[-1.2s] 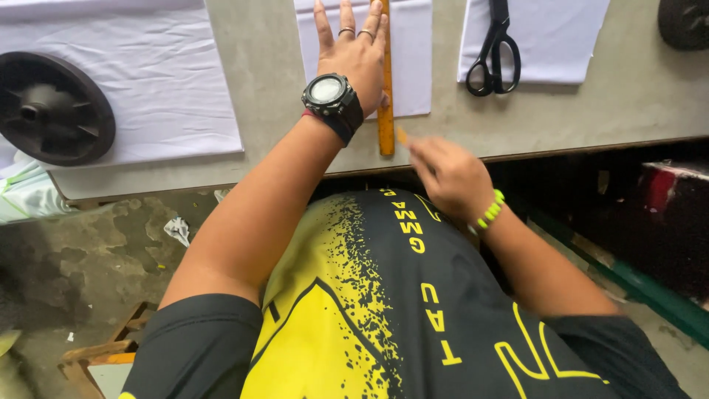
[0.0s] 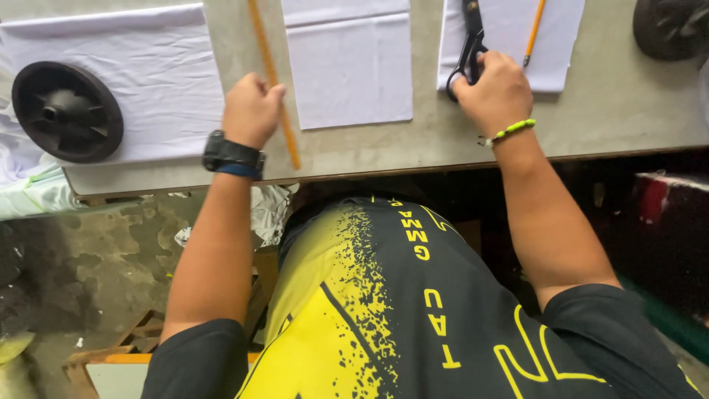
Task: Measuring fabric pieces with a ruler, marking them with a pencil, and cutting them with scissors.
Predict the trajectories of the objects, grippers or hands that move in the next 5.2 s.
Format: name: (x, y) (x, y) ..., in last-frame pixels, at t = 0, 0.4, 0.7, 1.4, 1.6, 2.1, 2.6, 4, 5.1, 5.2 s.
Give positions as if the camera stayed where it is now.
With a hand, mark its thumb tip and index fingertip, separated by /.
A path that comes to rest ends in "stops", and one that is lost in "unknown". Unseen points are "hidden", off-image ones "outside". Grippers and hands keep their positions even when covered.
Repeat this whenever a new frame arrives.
orange ruler: (273, 78) (251, 64) stops
black scissors: (473, 33) (470, 99) (416, 191) (382, 160) (380, 156) (380, 153) (379, 152) (373, 106) (370, 67) (370, 63)
left hand: (284, 85)/(273, 94) (328, 48)/(321, 14) (348, 51)/(326, 15) (351, 54)/(329, 22) (350, 53)/(329, 21) (350, 52)/(331, 23) (349, 52)/(329, 21) (347, 53)/(327, 14) stops
right hand: (463, 77)/(479, 64) (447, 169)/(459, 165) (416, 243)/(419, 241) (378, 212)/(383, 212) (377, 209)/(381, 208) (380, 206)/(380, 203) (376, 202)/(381, 210) (371, 157)/(376, 166) (370, 126)/(374, 134) (370, 121)/(373, 129)

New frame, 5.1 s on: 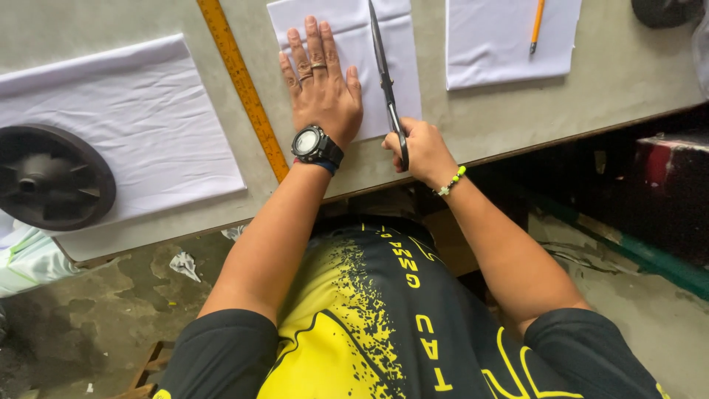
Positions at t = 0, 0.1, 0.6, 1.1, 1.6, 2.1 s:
black scissors: (387, 84) (386, 80) (384, 70) (508, 60) (504, 47) (497, 59)
narrow white fabric strip: hidden hidden hidden (402, 79) (421, 71) (194, 294)
left hand: (351, 68)/(323, 25) (351, 68)/(323, 25) (352, 67)/(323, 24) (365, 71)/(325, 22) (415, 107)/(421, 96) (190, 310)/(158, 312)
right hand: (389, 142)/(392, 148) (388, 137)/(391, 143) (380, 127)/(390, 132) (476, 111)/(488, 126) (482, 115)/(505, 90) (409, 111)/(413, 94)

